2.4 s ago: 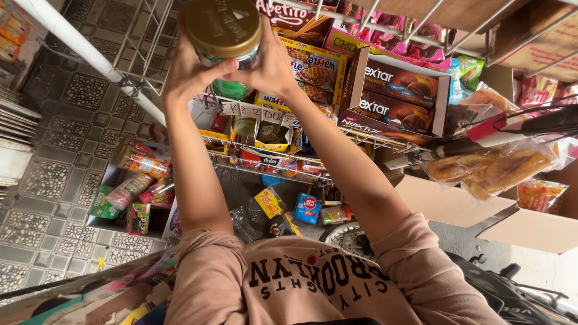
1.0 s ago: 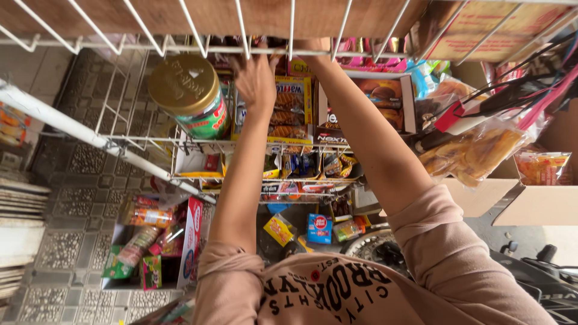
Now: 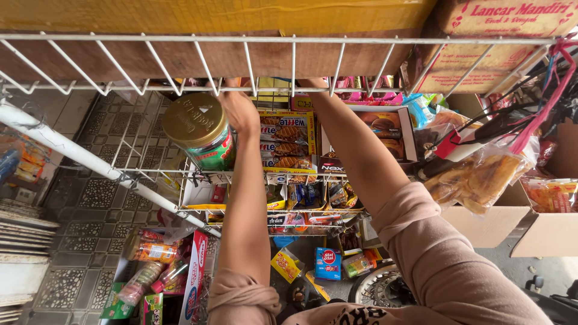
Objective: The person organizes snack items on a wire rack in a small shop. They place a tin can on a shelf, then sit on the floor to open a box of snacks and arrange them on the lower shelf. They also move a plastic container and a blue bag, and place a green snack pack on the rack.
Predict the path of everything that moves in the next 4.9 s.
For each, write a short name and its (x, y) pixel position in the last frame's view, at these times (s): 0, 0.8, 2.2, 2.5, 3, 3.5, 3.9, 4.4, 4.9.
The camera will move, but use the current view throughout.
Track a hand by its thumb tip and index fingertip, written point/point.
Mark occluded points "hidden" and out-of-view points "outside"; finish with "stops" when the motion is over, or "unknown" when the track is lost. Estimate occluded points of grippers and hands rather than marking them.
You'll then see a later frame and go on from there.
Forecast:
crumpled white tissue: hidden hidden hidden hidden hidden hidden hidden (338, 139) (338, 152)
left hand: (234, 88)/(231, 79) (215, 55)/(219, 54) (207, 39)/(218, 42) (210, 37)/(221, 37) (210, 32)/(222, 31) (201, 42)/(216, 39) (227, 89)/(234, 91) (255, 94)/(236, 84) (251, 94)/(250, 86)
right hand: (286, 54)/(290, 53) (278, 90)/(282, 90) (285, 109)/(287, 99) (290, 110)/(289, 105) (291, 114)/(290, 112) (290, 109)/(290, 111) (293, 105)/(293, 109) (331, 134)/(323, 125) (331, 147)/(325, 137)

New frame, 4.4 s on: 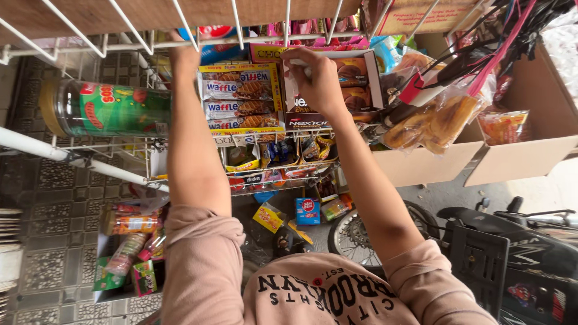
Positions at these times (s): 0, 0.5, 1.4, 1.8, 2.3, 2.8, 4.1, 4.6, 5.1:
green-label jar with gold lid: (110, 109) (110, 109) (110, 109) (84, 113) (77, 123) (58, 124) hidden hidden hidden
crumpled white tissue: (303, 69) (305, 83) (248, 90) hidden hidden hidden hidden hidden (338, 243)
left hand: (207, 32)/(182, 23) (202, 33)/(200, 22) (216, 88)/(185, 70) (124, 97)/(80, 125) (87, 104)/(61, 155) (73, 109)/(3, 147) (108, 190)/(68, 204) (249, 227)/(239, 218) (291, 250)/(285, 241)
right hand: (295, 64)/(284, 55) (297, 79)/(288, 68) (246, 88)/(235, 76) (165, 113)/(137, 97) (136, 126)/(116, 97) (131, 125)/(91, 94) unknown

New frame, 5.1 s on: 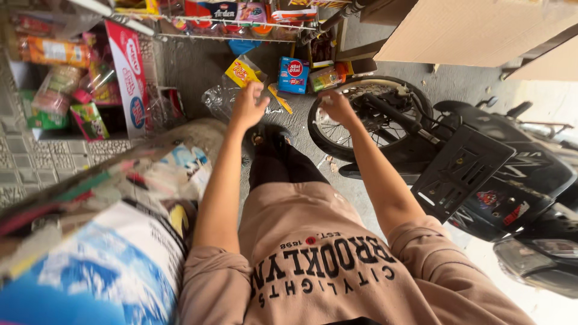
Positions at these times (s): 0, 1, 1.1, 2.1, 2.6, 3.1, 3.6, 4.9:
yellow Ahh snack box: (244, 72) (249, 68) (251, 72) (255, 75) (265, 74) (264, 74) (266, 62) outside
crumpled white tissue: (326, 101) (274, 72) (270, 72) (261, 84) (273, 78) (286, 71) hidden hidden
left hand: (268, 99)/(262, 86) (255, 73)/(234, 69) (256, 69)/(231, 67) (247, 67)/(231, 68) (251, 78)/(246, 73) (251, 73)/(247, 72) (249, 58)/(247, 55) outside
right hand: (319, 103)/(318, 93) (271, 72)/(268, 67) (269, 72)/(265, 67) (260, 86)/(257, 78) (271, 85)/(268, 82) (278, 71)/(285, 65) (275, 79)/(274, 74) outside

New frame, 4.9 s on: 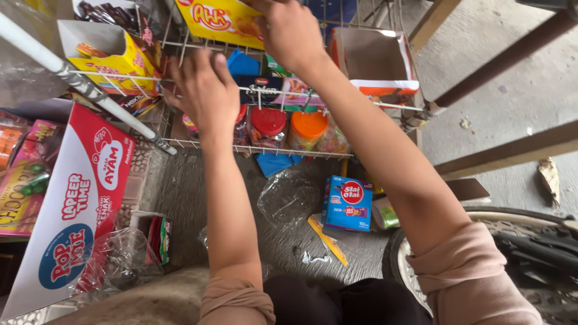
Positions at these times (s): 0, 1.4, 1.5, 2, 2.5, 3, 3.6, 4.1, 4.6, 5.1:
yellow Ahh snack box: (226, 18) (217, 55) (217, 55) hidden hidden hidden hidden hidden hidden hidden
blue Slai O'lai box: (349, 203) (349, 203) (349, 203) (369, 213) (361, 234) (331, 245) (337, 248) stops
red sausage stick: hidden hidden hidden hidden hidden (384, 231) (384, 231) (356, 231) (359, 205) (357, 190)
left hand: (218, 56)/(208, 54) (275, 106)/(266, 96) (317, 129)/(303, 117) (354, 212)/(339, 197) (354, 225)/(338, 205) (328, 231)/(324, 218) (347, 223)/(345, 211) (346, 220)/(348, 214) (352, 201)/(348, 200) (321, 154)/(334, 166)
right hand: (260, 21)/(252, 2) (297, 124)/(281, 107) (319, 144)/(311, 127) (377, 196)/(370, 179) (359, 215)/(356, 209) (393, 198)/(404, 189) (392, 197)/(394, 194) (354, 236)/(353, 231) (350, 214)/(356, 209) (345, 213)/(355, 231)

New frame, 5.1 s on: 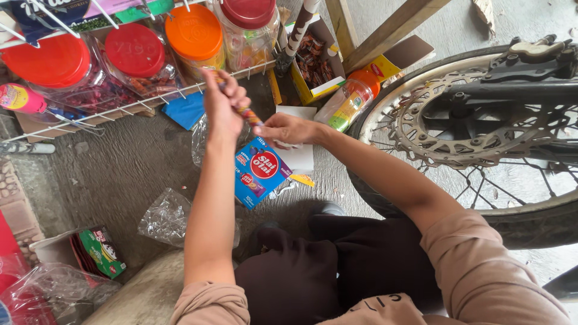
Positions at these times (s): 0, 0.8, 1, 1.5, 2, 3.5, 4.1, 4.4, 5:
crumpled white tissue: (282, 143) (294, 60) (302, 44) (241, 127) (313, 95) (291, 105) (272, 124) (277, 115) (275, 77)
red sausage stick: (237, 101) (281, 113) (274, 105) (230, 83) (229, 107) (212, 117) (222, 114) (211, 115) (208, 159)
open yellow box of brown snacks: (314, 61) (314, 61) (314, 61) (314, 61) (312, 62) (269, 134) stops
brown-orange snack packets: hidden hidden hidden hidden hidden hidden hidden (268, 135) (239, 113)
left hand: (200, 68)/(225, 78) (276, 87)/(279, 90) (264, 78)/(274, 72) (209, 62)/(223, 50) (204, 75)/(217, 68) (227, 121)/(215, 116) (239, 115)/(227, 108) (234, 107)/(226, 109) (219, 95)/(253, 98)
right hand: (257, 131)/(277, 146) (300, 33)/(296, 46) (316, 33)/(318, 35) (263, 137)/(249, 137) (310, 96)/(310, 79) (278, 100)/(279, 96) (263, 127)/(265, 122) (272, 127)/(271, 122) (259, 90)/(255, 79)

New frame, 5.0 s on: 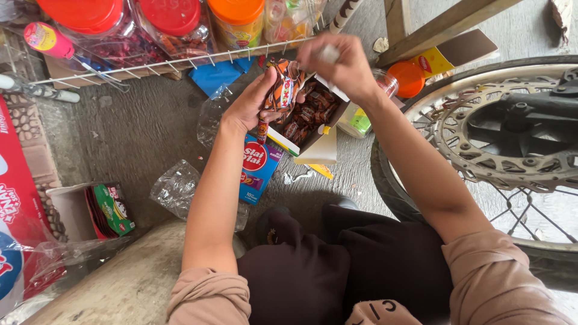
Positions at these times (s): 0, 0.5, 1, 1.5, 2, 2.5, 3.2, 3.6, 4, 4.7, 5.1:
crumpled white tissue: (327, 54) (270, 76) (284, 65) (273, 79) (309, 106) (293, 117) (285, 116) (318, 99) (315, 86) (262, 97) (280, 56)
red sausage stick: (263, 128) (269, 118) (272, 121) (273, 119) (263, 119) (260, 120) (258, 123) (254, 125) (277, 140) (281, 130) (284, 125)
brown-orange snack packets: (284, 88) (273, 61) (281, 84) (277, 62) (263, 72) (256, 78) (254, 85) (256, 89) (281, 96) (266, 65) (269, 74)
left hand: (268, 66)/(300, 74) (250, 51)/(281, 52) (262, 55)/(285, 53) (255, 58)/(284, 51) (239, 52)/(273, 59) (237, 63)/(265, 50) (260, 76)/(268, 65) (261, 83)/(266, 83) (273, 102)/(296, 89) (247, 72)/(276, 69) (263, 77)/(280, 70)
right hand: (308, 67)/(306, 54) (284, 98)/(264, 89) (300, 75)/(280, 54) (292, 98)/(267, 86) (310, 100)/(301, 98) (301, 107)/(309, 102) (288, 112)/(293, 109) (322, 98)/(311, 93) (314, 84)/(303, 75) (278, 123)/(262, 114) (290, 80)/(284, 62)

